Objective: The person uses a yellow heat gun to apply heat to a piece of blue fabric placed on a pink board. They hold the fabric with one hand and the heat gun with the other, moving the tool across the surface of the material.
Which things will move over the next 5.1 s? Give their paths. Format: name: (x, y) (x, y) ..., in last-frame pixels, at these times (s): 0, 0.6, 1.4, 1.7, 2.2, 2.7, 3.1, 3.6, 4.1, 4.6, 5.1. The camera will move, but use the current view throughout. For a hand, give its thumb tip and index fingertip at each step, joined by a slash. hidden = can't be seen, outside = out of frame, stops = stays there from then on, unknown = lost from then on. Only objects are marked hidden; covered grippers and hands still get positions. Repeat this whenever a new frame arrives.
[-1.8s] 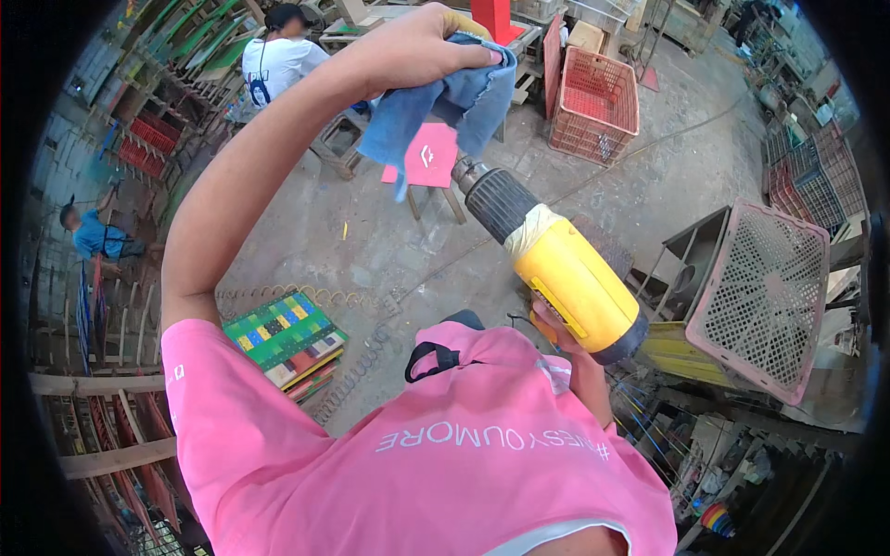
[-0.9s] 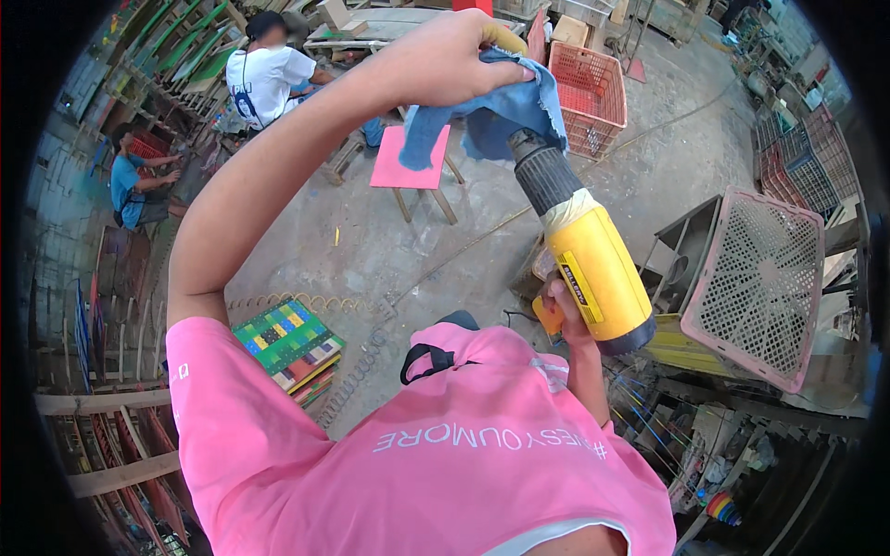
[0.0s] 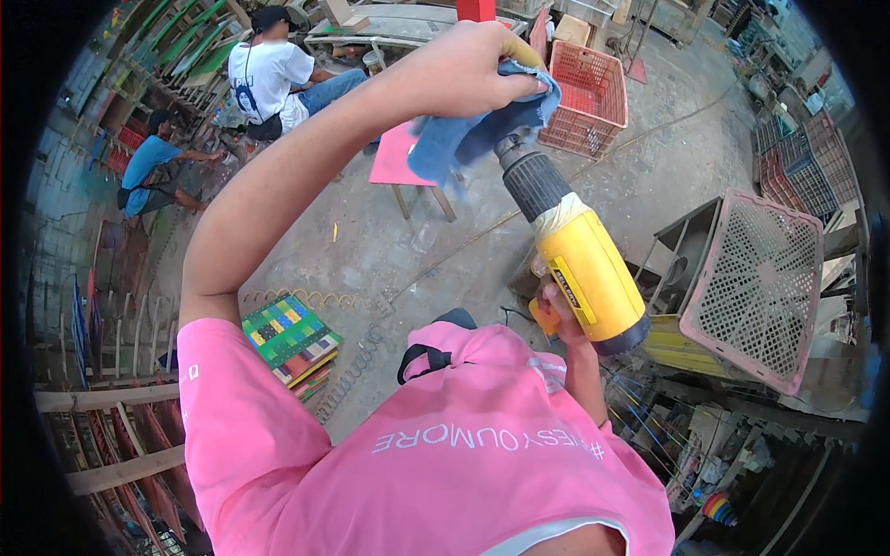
yellow heat gun: (577, 253) (605, 271) (500, 205) (463, 194) (484, 192) (492, 191) (471, 171) (420, 149) (414, 151) (429, 138) (433, 147)
blue denim fabric piece: (480, 125) (547, 143) (423, 115) (361, 134) (369, 158) (396, 164) (405, 166) (409, 175) (402, 177) (413, 175) (422, 186)
left hand: (532, 87)/(524, 73) (615, 126)/(608, 119) (426, 110)/(434, 102) (397, 120)/(403, 109) (393, 133)/(391, 131) (423, 179)/(426, 169) (401, 196)/(391, 189) (391, 196)/(394, 202) (377, 197)/(378, 201) (411, 191)/(416, 192) (430, 217)/(430, 224)
right hand: (539, 289)/(546, 275) (568, 295)/(577, 288) (479, 235)/(483, 241) (445, 218)/(450, 223) (466, 213)/(470, 218) (478, 207)/(480, 212) (460, 193)/(465, 196) (419, 163)/(424, 162) (416, 163)/(421, 163) (434, 151)/(438, 151) (436, 158)/(442, 159)

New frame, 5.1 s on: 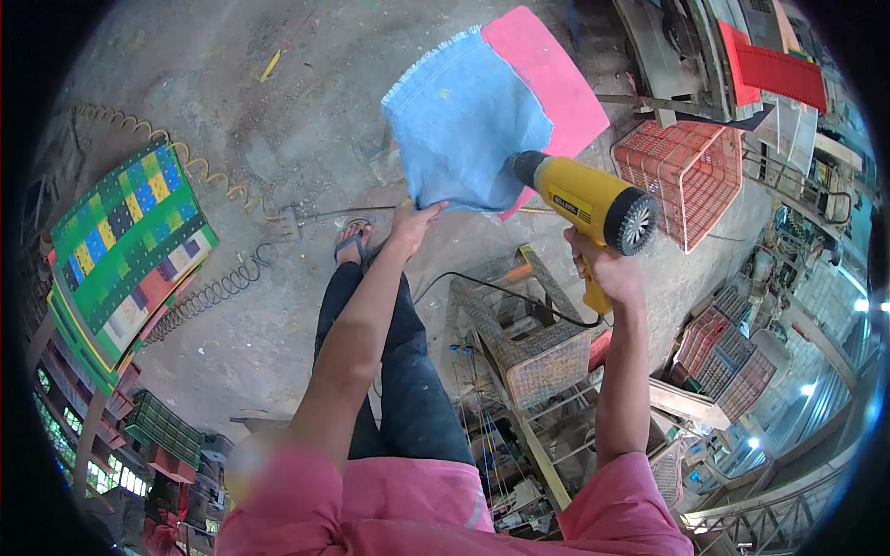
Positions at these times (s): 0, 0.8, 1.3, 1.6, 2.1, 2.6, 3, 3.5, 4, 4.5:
yellow heat gun: (583, 197) (567, 190) (585, 198) (583, 213) (575, 212) (563, 168) (542, 120) (527, 97) (548, 141) (571, 194)
left hand: (446, 206)/(435, 201) (364, 194)/(415, 186) (449, 119)/(442, 77) (457, 109)/(475, 71) (447, 102)/(467, 66) (392, 72)/(384, 63) (380, 89)/(394, 91) (392, 117)/(388, 113) (384, 95)/(376, 63) (440, 107)/(454, 70)
right hand: (570, 236)/(573, 241) (559, 231)/(563, 236) (564, 241)/(571, 241) (563, 253)/(569, 254) (556, 246)/(562, 247) (542, 212)/(545, 207) (522, 164)/(530, 167) (515, 140)/(525, 144) (536, 182)/(544, 184) (554, 230)/(561, 238)

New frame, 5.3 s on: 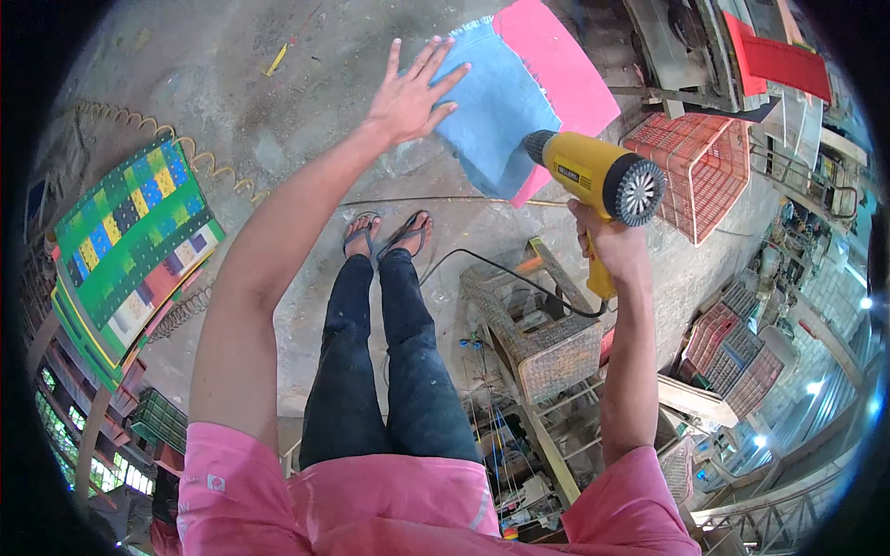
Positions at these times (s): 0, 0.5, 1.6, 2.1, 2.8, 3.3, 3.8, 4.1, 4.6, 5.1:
yellow heat gun: (591, 171) (575, 108) (514, 185) (507, 239) (515, 262) (515, 262) (513, 253) (496, 230) (495, 228) (526, 252)
blue denim fabric piece: (491, 108) (491, 108) (476, 100) (474, 105) (481, 110) (473, 115) (476, 112) (475, 111) (488, 105) (488, 105)
left hand: (453, 101)/(471, 63) (407, 95)/(396, 63) (400, 120)/(400, 121) (401, 116)/(405, 118) (441, 177)/(439, 148) (442, 197)/(437, 163) (428, 199)/(427, 197) (426, 200)/(424, 203) (424, 210)/(428, 201) (441, 169)/(432, 143)
right hand: (573, 206)/(577, 213) (560, 144)/(568, 145) (496, 229)/(505, 209) (490, 279)/(494, 257) (493, 297)/(501, 279) (489, 300)/(498, 278) (489, 290)/(499, 272) (474, 270)/(482, 246) (473, 262)/(484, 250) (497, 286)/(501, 284)

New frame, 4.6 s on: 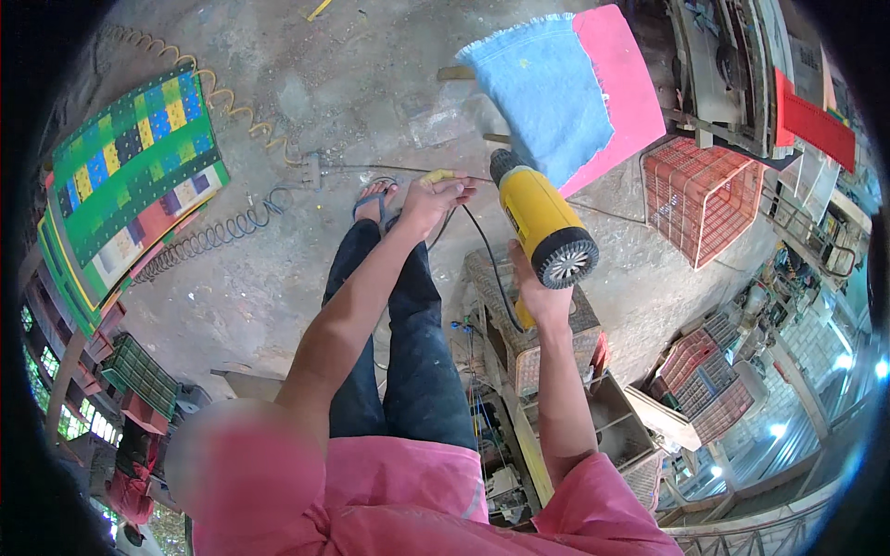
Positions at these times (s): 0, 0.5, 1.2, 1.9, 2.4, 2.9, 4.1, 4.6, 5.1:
yellow heat gun: (540, 217) (567, 246) (598, 259) (546, 196) (537, 205) (539, 224) (585, 86) (602, 142) (635, 175)
blue denim fabric piece: (542, 95) (542, 95) (545, 89) (517, 105) (516, 104) (514, 108) (495, 115) (507, 110) (534, 97)
left hand: (461, 185)/(465, 177) (478, 148)/(473, 120) (516, 133)/(517, 124) (464, 184)/(464, 181) (458, 191)/(460, 190) (452, 193)/(454, 191) (455, 200)/(447, 190) (454, 198)/(450, 190) (451, 162)/(430, 140)
right hand: (512, 246)/(524, 237) (533, 275)/(537, 273) (557, 291)/(558, 292) (526, 234)/(531, 234) (522, 242)/(527, 241) (523, 258)/(529, 263) (573, 133)/(577, 130) (583, 186)/(590, 185) (611, 209)/(615, 209)

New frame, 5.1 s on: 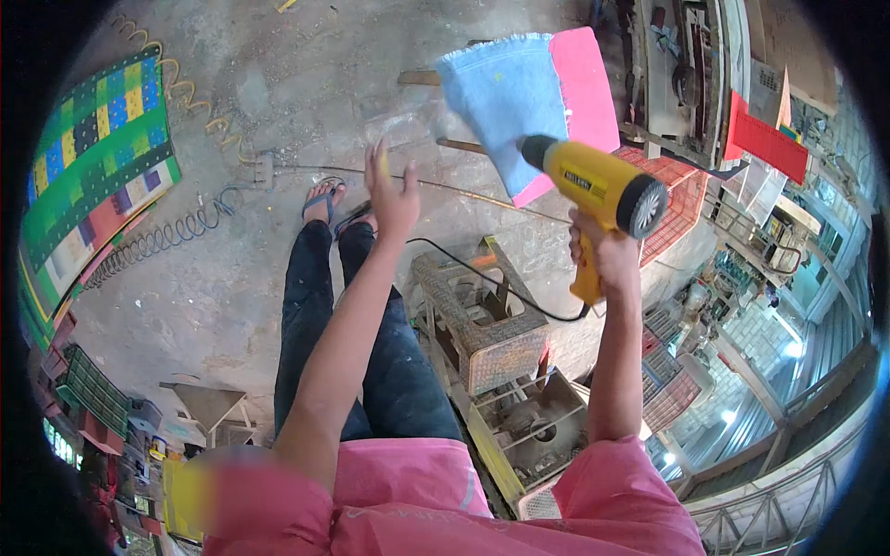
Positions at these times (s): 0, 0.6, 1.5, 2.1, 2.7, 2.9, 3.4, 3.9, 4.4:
yellow heat gun: (592, 182) (584, 123) (592, 75) (613, 181) (595, 72) (569, 88) (565, 164) (559, 224) (603, 175)
left hand: (407, 165)/(387, 143) (456, 65)/(449, 37) (456, 62)/(451, 40) (479, 53)/(454, 34) (428, 25)/(435, 34) (416, 19)/(432, 31) (442, 25)/(442, 36) (456, 54)/(434, 53) (450, 52)/(434, 54)
right hand: (569, 213)/(572, 213) (566, 158)/(571, 162) (575, 107)/(575, 112) (596, 209)/(599, 211) (568, 102)/(567, 103) (542, 123)/(546, 131) (545, 196)/(551, 202) (544, 253)/(546, 257) (579, 200)/(579, 202)

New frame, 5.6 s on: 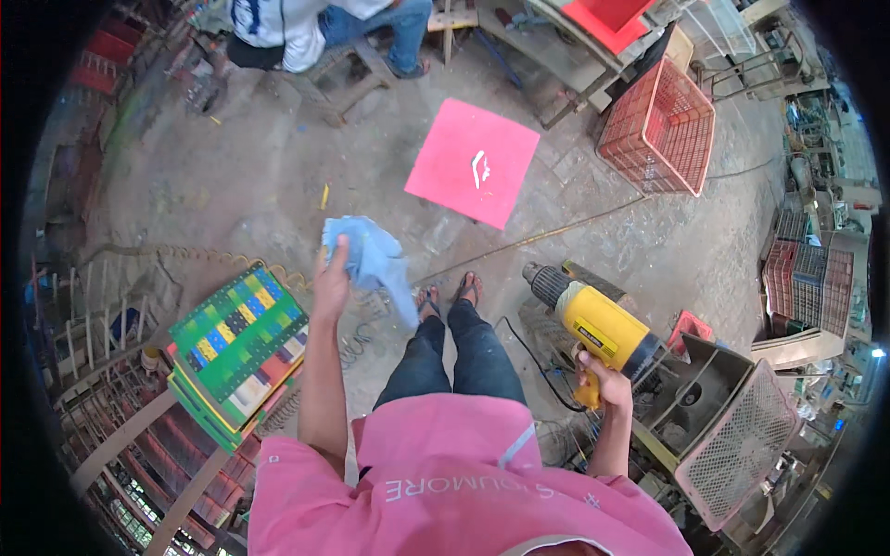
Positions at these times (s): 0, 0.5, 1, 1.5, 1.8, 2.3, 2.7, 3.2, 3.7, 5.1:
yellow heat gun: (598, 322) (625, 368) (605, 388) (663, 387) (660, 344) (616, 310) (542, 193) (488, 158) (528, 183) (556, 198)
blue denim fabric piece: (371, 261) (300, 163) (414, 503) (332, 271) (343, 150) (462, 172) (456, 175) (451, 186) (465, 185) (472, 169)
left hand: (344, 237)/(353, 231) (287, 211)/(321, 154) (635, 458)/(807, 266) (494, 116)/(485, 55) (417, 86)/(413, 77) (494, 219)/(502, 193) (479, 217)/(462, 200) (439, 212)/(440, 221) (471, 148)/(470, 133) (528, 136)/(532, 126)
right hand: (580, 354)/(581, 358) (589, 420)/(590, 398) (553, 434)/(562, 413) (614, 422)/(615, 413) (627, 375)/(627, 368) (592, 328)/(593, 322) (531, 223)/(534, 225) (487, 184)/(493, 186) (521, 208)/(524, 208) (539, 217)/(540, 224)

